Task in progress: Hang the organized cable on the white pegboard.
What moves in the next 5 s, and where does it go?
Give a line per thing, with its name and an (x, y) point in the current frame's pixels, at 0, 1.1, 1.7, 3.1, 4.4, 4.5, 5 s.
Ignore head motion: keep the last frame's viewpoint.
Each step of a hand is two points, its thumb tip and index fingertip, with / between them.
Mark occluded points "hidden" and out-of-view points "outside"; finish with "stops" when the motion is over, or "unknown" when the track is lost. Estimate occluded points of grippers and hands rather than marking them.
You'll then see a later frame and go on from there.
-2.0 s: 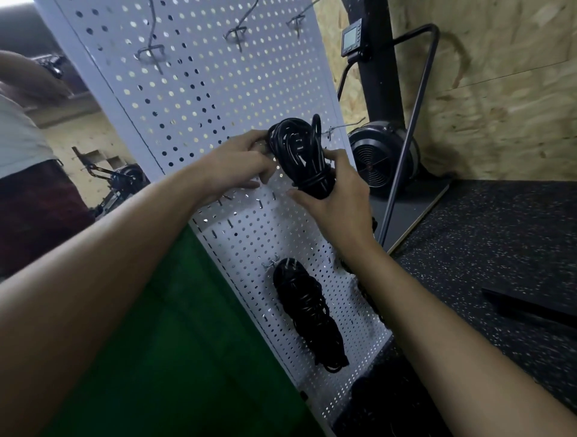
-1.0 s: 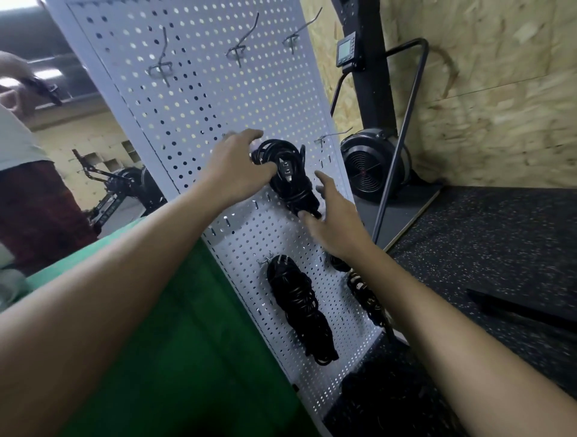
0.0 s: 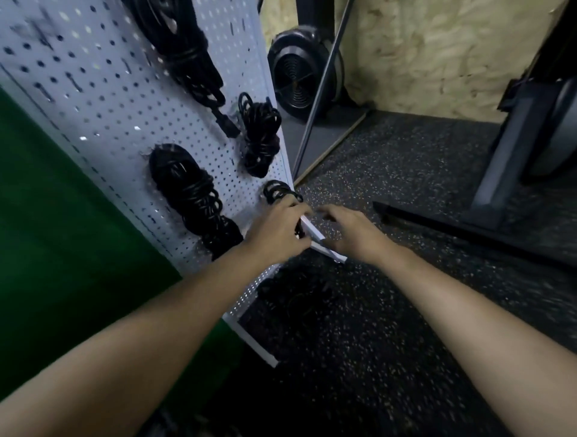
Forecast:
slim coiled black cable: hidden (289, 301) (302, 248) outside (264, 31) stops
left hand: (309, 237)/(310, 216) (294, 330)/(290, 325) (296, 227)/(308, 229) outside (320, 90)/(325, 68) (321, 130)/(324, 110) (321, 253)/(325, 245)
right hand: (321, 244)/(319, 210) (346, 303)/(339, 278) (303, 281)/(305, 245) (272, 5)/outside (316, 159)/(329, 139) (326, 179)/(335, 162) (342, 268)/(343, 250)

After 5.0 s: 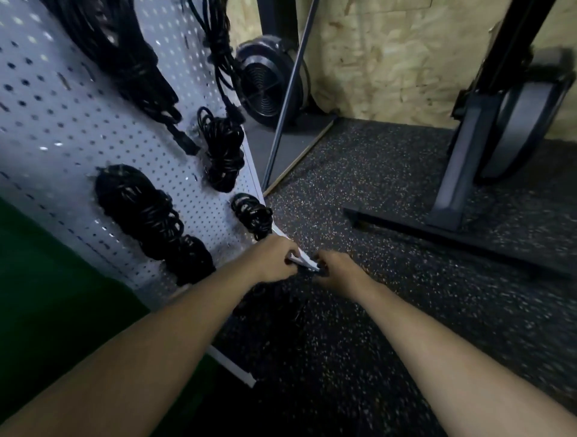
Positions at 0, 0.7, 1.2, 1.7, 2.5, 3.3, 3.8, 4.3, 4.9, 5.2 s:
coiled black cable: hidden (289, 312) (286, 281) (285, 236) (63, 66) (29, 92) (52, 142) stops
coiled black cable: hidden hidden hidden hidden hidden hidden hidden hidden (288, 335) (303, 331)
left hand: (292, 267)/(295, 258) (302, 338)/(289, 324) (288, 301)/(293, 296) (278, 231)/(279, 200) outside outside (165, 131)/(177, 96) (293, 277)/(289, 255) (296, 363)/(275, 342) (300, 357)/(289, 337)
right hand: (314, 280)/(314, 261) (323, 322)/(319, 301) (325, 303)/(319, 269) (282, 260)/(284, 215) (24, 130)/(57, 82) (0, 133)/(57, 79) (198, 183)/(216, 136) (322, 276)/(322, 249) (322, 329)/(316, 305) (320, 328)/(311, 299)

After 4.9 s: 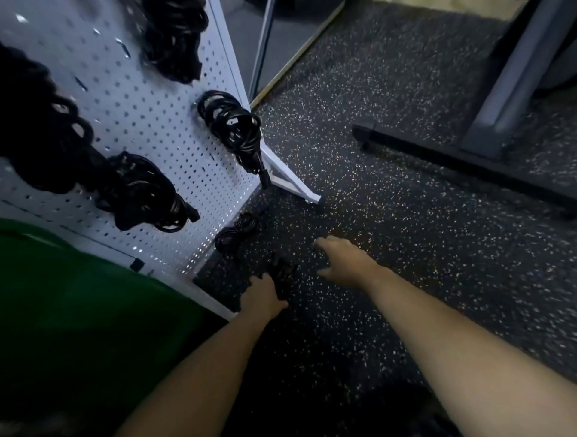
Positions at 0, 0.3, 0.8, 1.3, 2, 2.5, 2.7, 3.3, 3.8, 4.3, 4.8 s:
coiled black cable: (280, 272) (298, 272) (323, 124) hidden hidden hidden hidden hidden hidden hidden hidden
left hand: (288, 302)/(265, 279) (295, 300)/(282, 277) (314, 145)/(315, 71) unknown
right hand: (320, 271)/(314, 242) (320, 271)/(310, 236) (314, 167)/(324, 107) unknown

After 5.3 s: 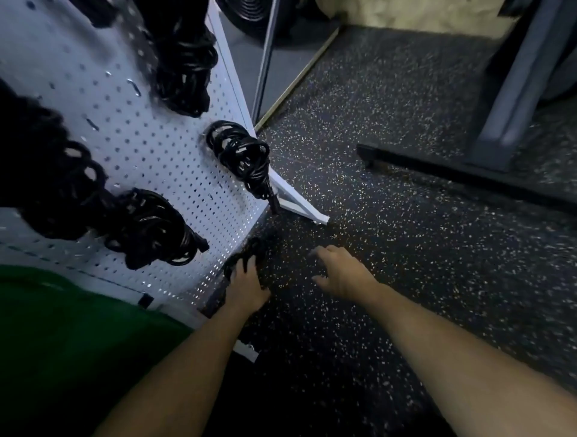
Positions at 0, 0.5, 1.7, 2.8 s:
small coiled black cable: (243, 258) (260, 259) hidden hidden
left hand: (270, 291)/(252, 256) (261, 290)/(275, 284) unknown

